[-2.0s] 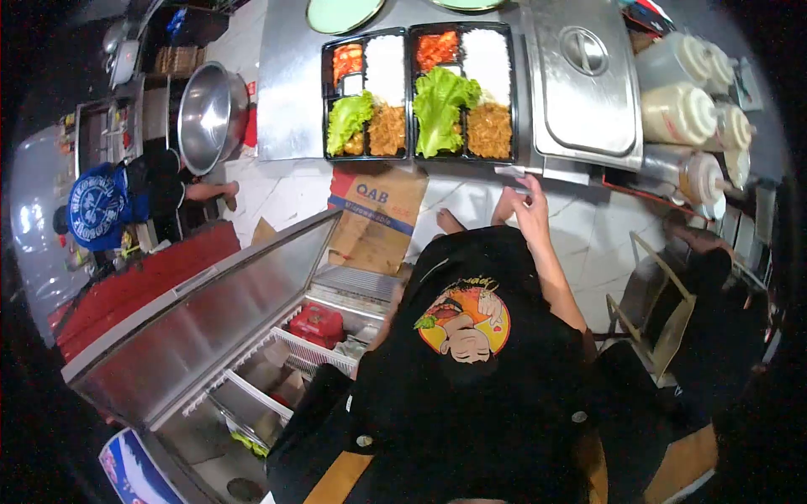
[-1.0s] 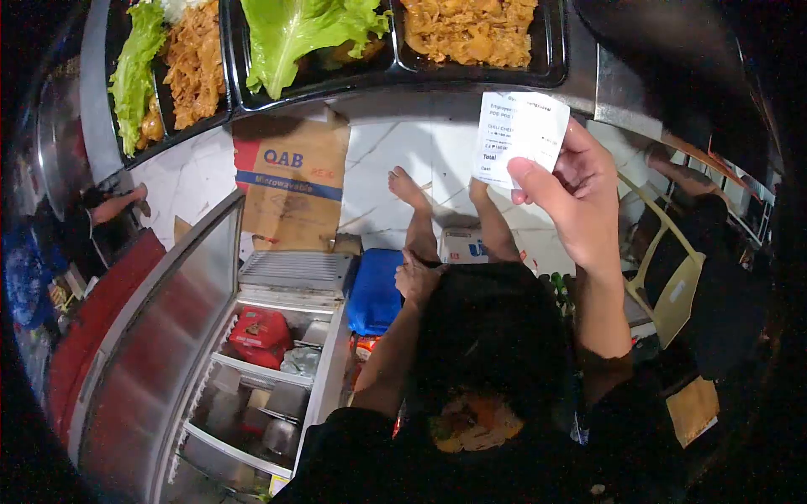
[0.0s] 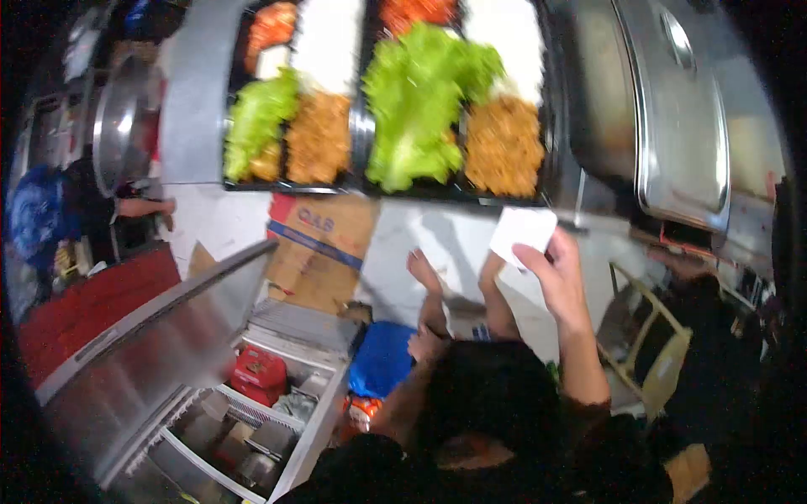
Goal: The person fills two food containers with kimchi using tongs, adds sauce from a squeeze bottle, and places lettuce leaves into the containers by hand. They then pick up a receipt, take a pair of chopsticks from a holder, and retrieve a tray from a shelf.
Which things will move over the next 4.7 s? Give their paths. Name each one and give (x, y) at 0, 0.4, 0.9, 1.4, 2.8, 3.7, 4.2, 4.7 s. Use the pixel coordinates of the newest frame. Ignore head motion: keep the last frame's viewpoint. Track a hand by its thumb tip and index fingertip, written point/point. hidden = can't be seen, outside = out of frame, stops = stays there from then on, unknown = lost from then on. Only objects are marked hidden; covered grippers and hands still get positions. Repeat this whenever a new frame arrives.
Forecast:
white paper receipt: (522, 236) (527, 243) (524, 243) (523, 243) (534, 217) stops
left hand: (455, 335)/(418, 318) (456, 340)/(421, 322) (457, 339)/(424, 324) (458, 339)/(424, 322) (448, 340)/(416, 325) (420, 338)/(388, 323) (416, 335)/(397, 321) (361, 311)/(354, 301)
right hand: (516, 245)/(513, 226) (523, 258)/(517, 229) (517, 261)/(513, 227) (516, 263)/(512, 232) (476, 294)/(472, 282) (463, 146)/(470, 143) (512, 267)/(520, 270) (534, 358)/(533, 355)

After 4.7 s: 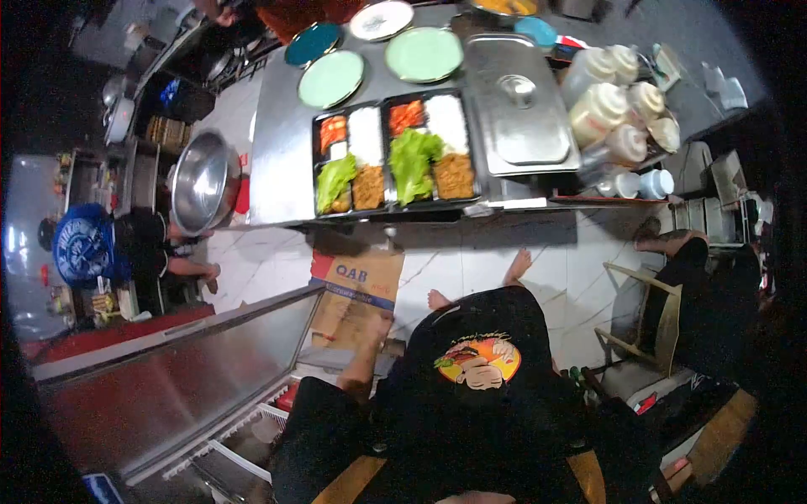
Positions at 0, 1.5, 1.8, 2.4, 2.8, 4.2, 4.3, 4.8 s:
left hand: (395, 313)/(390, 310) (720, 319)/(713, 297) (657, 378)/(653, 343) (445, 265)/(441, 268) (421, 320)/(416, 323) (516, 289)/(513, 290) (511, 291)/(508, 291) (509, 287)/(506, 291)
right hand: (542, 346)/(541, 345) (664, 193)/(677, 188) (639, 241)/(644, 242) (523, 289)/(525, 297) (561, 303)/(558, 311) (668, 178)/(671, 163) (675, 175)/(673, 163) (666, 181)/(677, 155)

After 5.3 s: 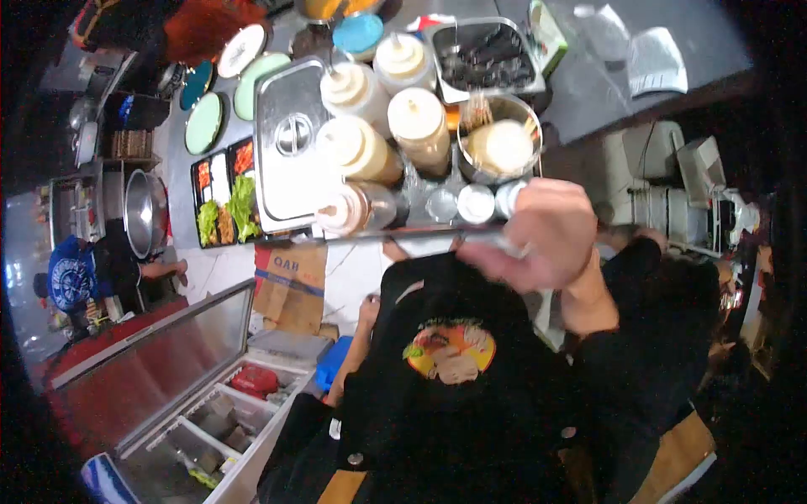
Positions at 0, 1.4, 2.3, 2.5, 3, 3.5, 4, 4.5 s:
wrapped pair of chopsticks: hidden hidden (438, 291) (421, 304) (380, 297) (303, 318) (325, 328) (560, 153)
wrapped pair of chopsticks: hidden hidden hidden (488, 140) (385, 292) (305, 312) (329, 326) (562, 147)
left hand: (380, 289)/(376, 291) (376, 296)/(377, 294) (430, 298)/(433, 284) (417, 297)/(422, 286) (361, 308)/(369, 300) (302, 332)/(307, 317) (323, 337)/(332, 319) (351, 296)/(351, 299)
right hand: (474, 241)/(510, 240) (491, 98)/(486, 81) (459, 147)/(470, 128) (535, 121)/(533, 111) (326, 356)/(334, 298) (290, 318)/(294, 317) (299, 332)/(300, 325) (567, 130)/(562, 135)

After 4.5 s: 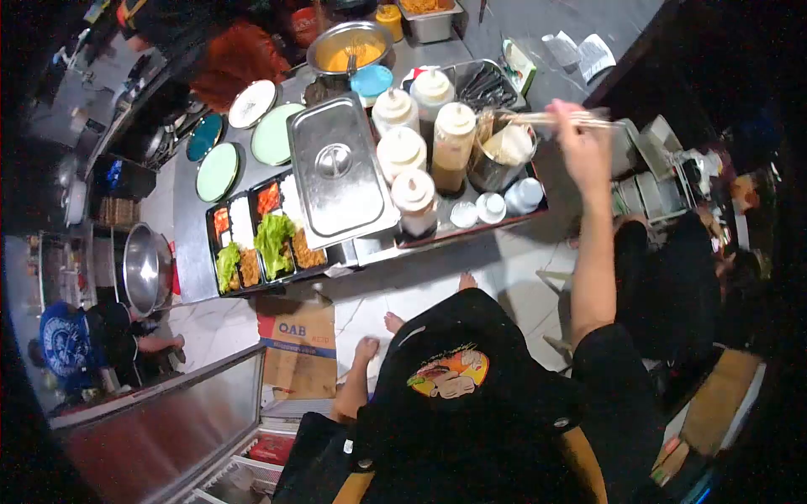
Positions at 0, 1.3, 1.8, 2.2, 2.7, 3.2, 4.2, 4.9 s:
left hand: (378, 334)/(377, 339) (376, 324)/(379, 325) (303, 317)/(312, 319) (338, 365)/(340, 362) (354, 361)/(355, 359) (320, 378)/(326, 378) (314, 276)/(306, 274) (313, 278)/(303, 277)
right hand: (556, 103)/(552, 113) (563, 182)/(541, 167) (349, 302)/(352, 304) (427, 291)/(428, 291) (455, 285)/(457, 289) (382, 302)/(386, 304) (380, 249)/(383, 248) (378, 255)/(377, 253)

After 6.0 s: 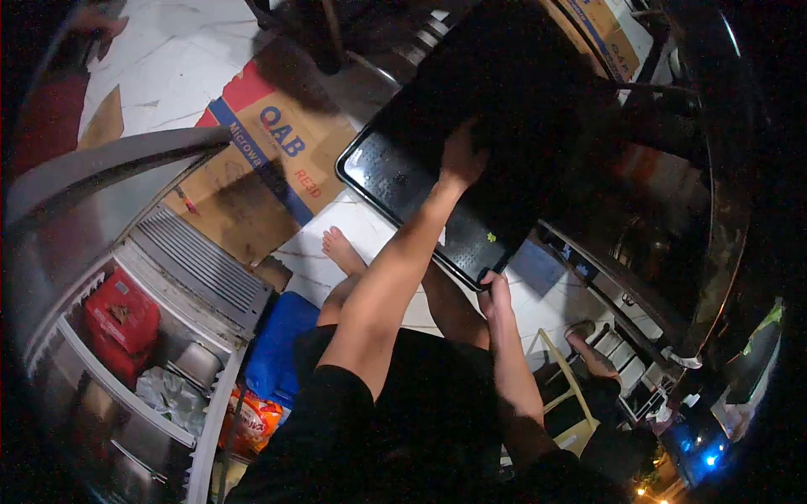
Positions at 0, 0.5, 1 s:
left hand: (480, 144)/(477, 113) (492, 119)/(471, 96) (478, 111)/(448, 101)
right hand: (482, 274)/(488, 258) (484, 253)/(488, 250) (482, 253)/(484, 251)

